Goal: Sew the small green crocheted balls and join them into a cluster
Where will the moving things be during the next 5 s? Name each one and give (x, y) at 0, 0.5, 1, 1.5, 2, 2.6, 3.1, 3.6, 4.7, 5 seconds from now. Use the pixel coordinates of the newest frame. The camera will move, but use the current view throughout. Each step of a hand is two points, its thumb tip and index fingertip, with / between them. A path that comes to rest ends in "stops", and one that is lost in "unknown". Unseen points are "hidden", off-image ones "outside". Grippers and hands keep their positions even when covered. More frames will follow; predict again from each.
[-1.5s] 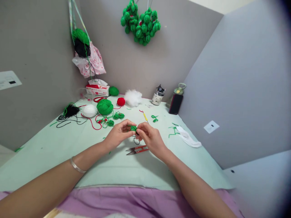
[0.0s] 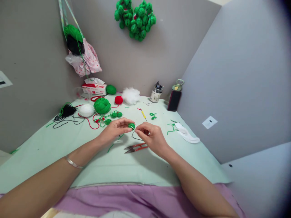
small green crocheted ball: (132, 126) (130, 128) (131, 127) (131, 126) (132, 128) (132, 132) (130, 125) (133, 127) (132, 130) (134, 130)
needle with black yarn: (135, 131) (135, 133) (136, 131) (136, 131) (136, 132) (140, 130) (185, 106) (143, 127) (145, 125) (146, 123)
left hand: (133, 129)/(134, 124) (133, 133)/(133, 126) (133, 130)/(134, 124) (133, 129)/(133, 124) (135, 132)/(134, 126) (135, 135)/(135, 131) (133, 127)/(131, 123) (135, 132)/(140, 124) (133, 129)/(139, 126) (135, 134)/(140, 128)
right hand: (137, 131)/(136, 134) (138, 133)/(137, 137) (138, 130)/(135, 131) (136, 129)/(135, 130) (136, 129)/(136, 129) (144, 124)/(142, 126) (217, 99)/(217, 99) (146, 116)/(147, 119) (148, 117)/(149, 120) (151, 115)/(151, 118)

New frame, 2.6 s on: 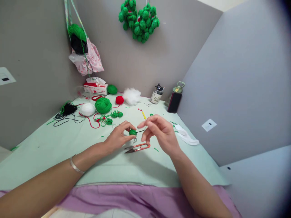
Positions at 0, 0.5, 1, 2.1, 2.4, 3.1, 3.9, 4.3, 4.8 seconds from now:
small green crocheted ball: (133, 133) (131, 125) (134, 128) (133, 131) (135, 131) (130, 121) (130, 122) (132, 124) (131, 125)
needle with black yarn: (142, 130) (187, 108) (145, 128) (146, 126) (147, 123) (132, 131) (136, 128) (135, 129) (134, 131)
left hand: (135, 136)/(136, 132) (134, 128)/(132, 123) (136, 132)/(141, 125) (134, 130)/(140, 126) (136, 135)/(140, 128) (132, 124)/(133, 116) (131, 123)/(128, 120) (133, 125)/(129, 124) (134, 128)/(130, 123)
right hand: (146, 125)/(144, 127) (218, 103)/(219, 103) (147, 117)/(148, 120) (150, 118)/(150, 121) (152, 116)/(152, 119) (131, 143)/(128, 144) (135, 130)/(135, 132) (136, 130)/(135, 133) (134, 129)/(137, 130)

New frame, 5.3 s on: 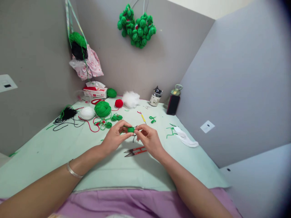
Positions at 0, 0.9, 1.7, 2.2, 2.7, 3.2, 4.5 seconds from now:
needle with black yarn: (135, 132) (138, 130) (175, 116) (144, 131) (137, 135) stops
left hand: (134, 133)/(132, 129) (135, 137)/(133, 133) (132, 131)/(132, 125) (132, 130)/(134, 124) (135, 134)/(135, 128) (132, 131)/(131, 126) (135, 133)/(134, 126)
right hand: (135, 131)/(136, 133) (142, 126)/(142, 128) (184, 110)/(183, 109) (145, 125)/(142, 125) (135, 128)/(139, 131) (134, 130)/(134, 134) (136, 128)/(137, 129)

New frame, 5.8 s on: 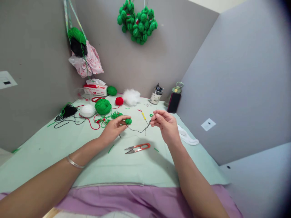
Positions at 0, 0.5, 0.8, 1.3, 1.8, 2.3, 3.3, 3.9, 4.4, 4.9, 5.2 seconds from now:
small green crocheted ball: (129, 121) (129, 123) (130, 124) (130, 125) (129, 125) (130, 126) (130, 125) (130, 126) (131, 126) (131, 126) (131, 129)
needle with black yarn: (149, 123) (144, 126) (137, 133) (136, 132) (136, 132) (135, 133) (133, 133) (133, 133) stops
left hand: (129, 125)/(131, 119) (131, 127)/(130, 120) (131, 128)/(131, 121) (130, 129)/(132, 123) (131, 129)/(131, 123) (130, 129)/(131, 124) (132, 129)/(129, 124) (133, 130)/(129, 124) (132, 129)/(130, 124) (132, 131)/(131, 125) (133, 132)/(134, 128)
right hand: (156, 114)/(154, 113) (148, 120)/(148, 123) (138, 129)/(137, 132) (138, 130)/(136, 133) (138, 130)/(137, 133) (137, 131)/(136, 133) (134, 130)/(133, 131) (134, 130)/(135, 132) (133, 129)/(135, 132) (133, 129)/(137, 131) (135, 129)/(137, 130)

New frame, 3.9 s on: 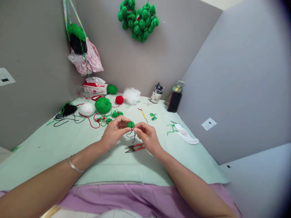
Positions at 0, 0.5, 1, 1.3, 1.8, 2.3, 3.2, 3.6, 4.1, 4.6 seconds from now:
small green crocheted ball: (130, 125) (131, 125) (131, 125) (131, 128) (137, 136) (138, 139) (135, 128) stops
needle with black yarn: (133, 132) (133, 132) (134, 132) (135, 133) (144, 127) (185, 111) (142, 130) stops
left hand: (133, 129)/(129, 123) (132, 128)/(130, 123) (132, 129)/(131, 124) (133, 131)/(134, 127) (138, 140)/(139, 135) (137, 143)/(140, 139) (135, 133)/(136, 124) stops
right hand: (134, 128)/(135, 131) (133, 128)/(135, 131) (133, 128)/(137, 130) (135, 128)/(137, 129) (147, 120)/(148, 122) (195, 104)/(194, 108) (145, 126)/(142, 128) (145, 128)/(142, 131) stops

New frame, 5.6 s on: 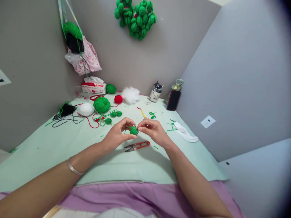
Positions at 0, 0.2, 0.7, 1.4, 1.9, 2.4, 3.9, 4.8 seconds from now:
left hand: (138, 137)/(134, 126) (138, 138)/(134, 127) (136, 142)/(140, 133) (132, 139)/(136, 130) (134, 130)/(135, 126) (136, 131)/(133, 127) (134, 132)/(137, 128) (136, 131)/(134, 129)
right hand: (137, 128)/(138, 130) (138, 129)/(138, 130) (139, 132)/(138, 133) (138, 132)/(138, 132) (139, 128)/(137, 127) (137, 130)/(133, 132) (144, 128)/(139, 128) (138, 131)/(134, 134)

